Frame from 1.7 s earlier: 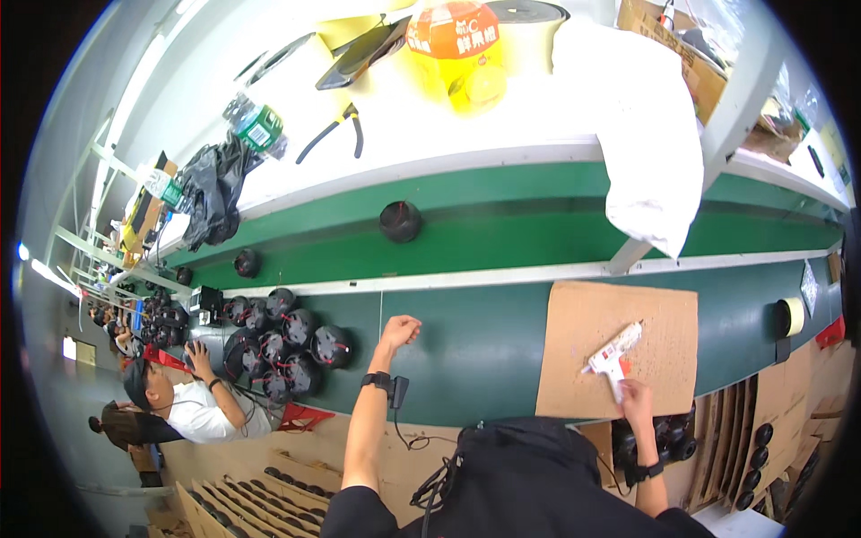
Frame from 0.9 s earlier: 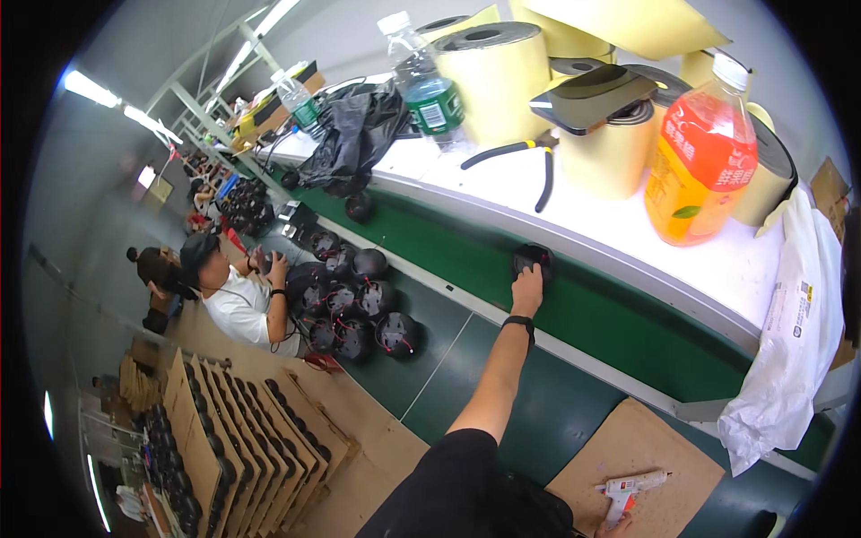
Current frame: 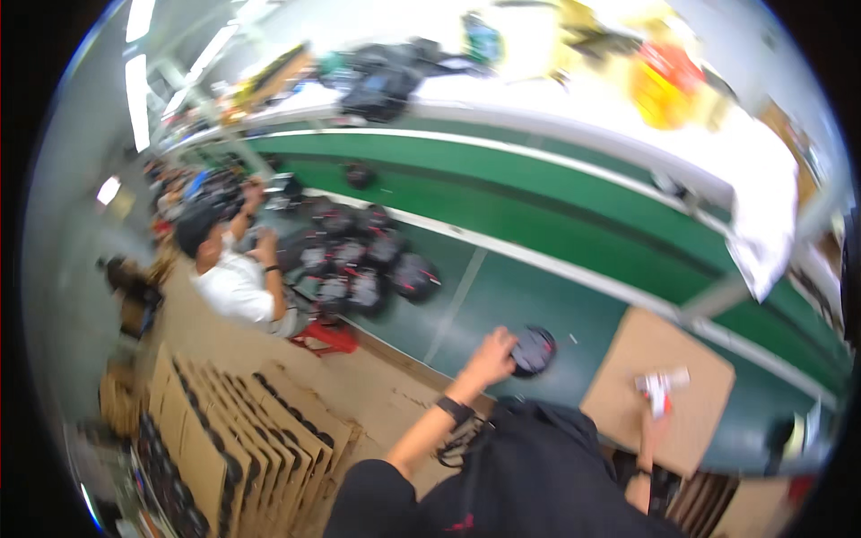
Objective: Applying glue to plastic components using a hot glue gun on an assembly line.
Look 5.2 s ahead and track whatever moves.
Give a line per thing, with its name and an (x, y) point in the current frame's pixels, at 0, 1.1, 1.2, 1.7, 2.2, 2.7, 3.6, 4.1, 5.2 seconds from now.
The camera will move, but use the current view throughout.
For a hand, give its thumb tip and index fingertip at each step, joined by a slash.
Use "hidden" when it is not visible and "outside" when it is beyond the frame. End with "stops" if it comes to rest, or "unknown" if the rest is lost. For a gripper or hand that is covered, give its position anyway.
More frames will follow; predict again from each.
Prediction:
white hot glue gun: (661, 385) (605, 394) (597, 396) (538, 408) (531, 404) stops
round black housing with red wires: (530, 351) (527, 365) stops
left hand: (511, 359)/(518, 340) (507, 368)/(508, 348) (507, 375)/(500, 361) (530, 353)/(531, 353) (533, 348)/(534, 350) (531, 348)/(531, 350) (513, 348)/(515, 350) (524, 359)/(525, 356) (531, 355)/(532, 352)
right hand: (652, 408)/(667, 399) (594, 416)/(597, 403) (590, 418)/(593, 404) (544, 429)/(549, 411) (538, 425)/(545, 410) (534, 424)/(545, 411) stops

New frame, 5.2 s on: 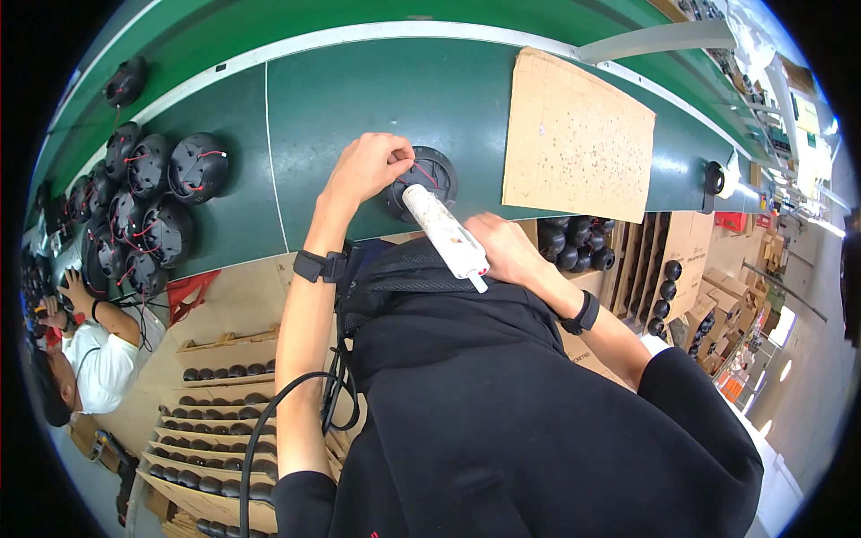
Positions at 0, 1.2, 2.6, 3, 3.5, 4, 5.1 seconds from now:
white hot glue gun: (445, 233) (454, 242) (445, 244) (448, 240) (450, 244) (520, 201) (581, 196)
round black housing with red wires: (420, 183) (416, 190) (421, 182) (420, 183) (421, 183) (410, 189) (477, 60)
left hand: (406, 164)/(406, 159) (438, 159)/(436, 156) (403, 160)/(403, 157) (393, 169)/(393, 164) (390, 172)/(391, 163) (376, 190)/(371, 165) (239, 34)/(217, 27)
right hand: (468, 251)/(473, 236) (475, 267)/(477, 242) (462, 267)/(472, 248) (462, 266)/(474, 246) (466, 272)/(476, 251) (511, 231)/(514, 216) (565, 222)/(564, 204)

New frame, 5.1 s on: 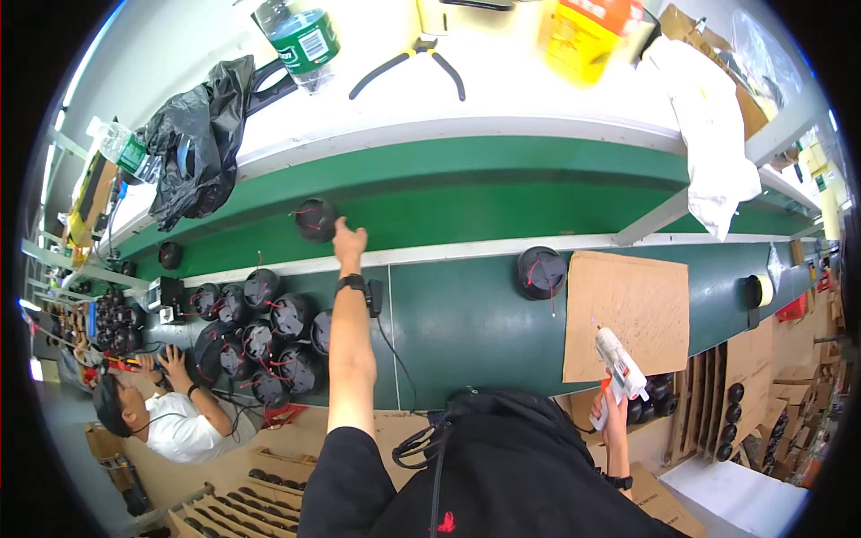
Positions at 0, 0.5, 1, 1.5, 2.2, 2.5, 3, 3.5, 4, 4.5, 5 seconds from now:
white hot glue gun: (619, 366) (632, 368) (621, 361) (583, 375) (514, 405) (506, 399) (506, 396) (508, 399) (509, 398) (508, 397) (515, 402)
round black housing with red wires: (316, 219) (332, 221) (485, 339) (504, 359) stops
left hand: (360, 229)/(341, 216) (355, 231)/(340, 222) (475, 368)/(474, 358) (482, 371)/(476, 367) (500, 332)/(502, 332) (499, 332)/(500, 332) (499, 332)/(500, 332) (493, 334)/(494, 333) (474, 358)/(474, 357) (473, 359)/(473, 357) (483, 334)/(484, 331)
right hand: (607, 389)/(607, 374) (609, 393)/(614, 381) (605, 389)/(605, 373) (583, 400)/(583, 382) (537, 425)/(529, 402) (531, 423)/(522, 399) (530, 420)/(523, 397) (530, 423)/(526, 400) (530, 423)/(527, 402) (527, 421)/(526, 401) (534, 427)/(529, 403)

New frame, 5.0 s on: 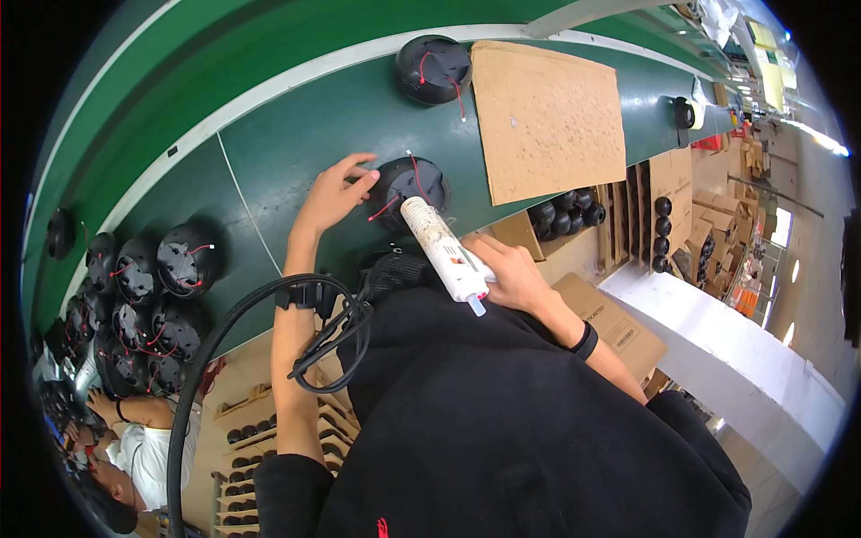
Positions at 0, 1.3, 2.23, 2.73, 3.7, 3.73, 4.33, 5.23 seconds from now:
white hot glue gun: (445, 250) (436, 271) (437, 271) (461, 261) (492, 222) (491, 221) (495, 224) (504, 236)
left hand: (372, 170)/(372, 166) (425, 179)/(428, 176) (394, 190)/(400, 184) (373, 215)/(379, 210) (384, 225)/(390, 220) (384, 225)/(390, 220) (382, 214)/(388, 208) (363, 227)/(372, 178)
right hand: (480, 277)/(465, 248) (478, 300)/(467, 271) (477, 304)/(473, 278) (482, 292)/(476, 265) (495, 267)/(487, 253) (495, 267)/(487, 252) (494, 269)/(489, 256) (516, 277)/(502, 254)

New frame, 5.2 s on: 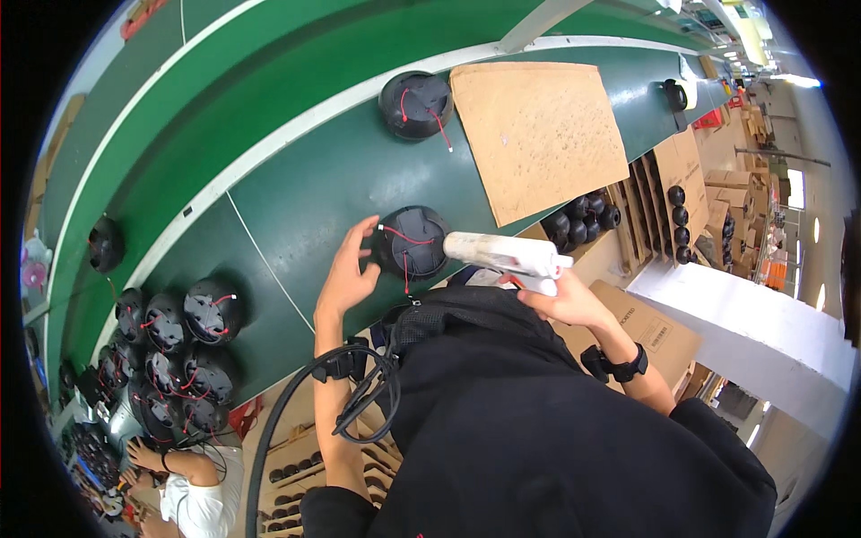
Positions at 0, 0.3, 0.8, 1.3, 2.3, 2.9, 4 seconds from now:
white hot glue gun: (509, 256) (545, 198) (522, 159) (531, 171) stops
round black housing with red wires: (414, 105) (414, 105) (414, 105) (409, 102) (344, 441) (303, 537) outside
round black housing with red wires: (412, 242) (418, 246) (351, 266) (406, 391) (433, 466) outside outside
left hand: (374, 266)/(376, 219) (413, 288)/(383, 216) (386, 284)/(310, 269) (431, 366)/(383, 400) (440, 442)/(427, 465) outside outside
right hand: (525, 295)/(508, 274) (545, 227)/(546, 203) (515, 178)/(519, 136) (427, 117)/(399, 58) (376, 417)/(280, 391) (315, 514)/(266, 516) outside

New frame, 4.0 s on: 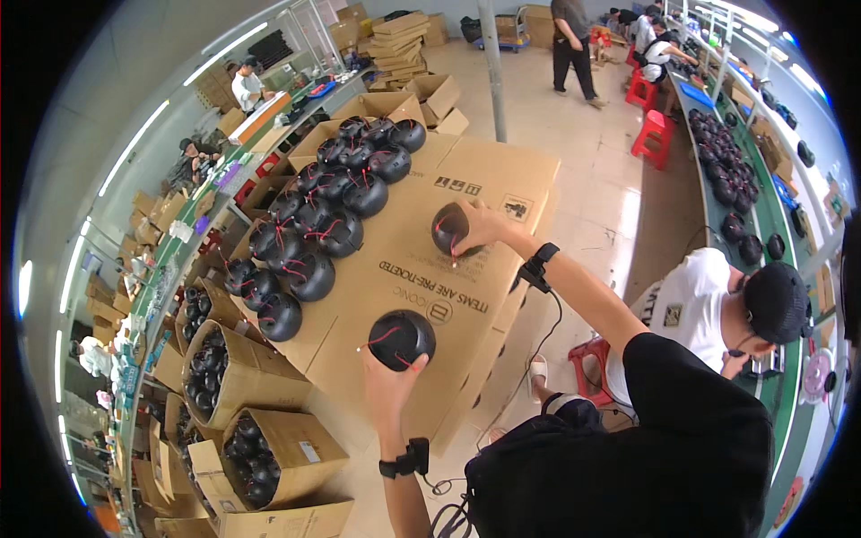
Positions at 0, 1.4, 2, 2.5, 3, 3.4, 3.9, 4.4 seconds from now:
round black housing with red wires: (456, 230) (441, 142) (438, 145) (438, 145) (438, 145) (438, 145) (438, 145) hidden
round black housing with red wires: (401, 340) (415, 168) (412, 174) (412, 174) (412, 174) (412, 174) (412, 174) hidden
left hand: (421, 360)/(372, 339) (428, 186)/(384, 191) (427, 320)/(416, 302) (420, 330)/(411, 312) (411, 308)/(405, 293) (422, 328)/(420, 310) (439, 395)/(438, 369) (414, 518)/(415, 512)
right hand: (457, 255)/(458, 199) (457, 172)/(461, 152) (464, 179)/(457, 174) (531, 317)/(522, 304) (587, 498)/(589, 491) outside outside outside

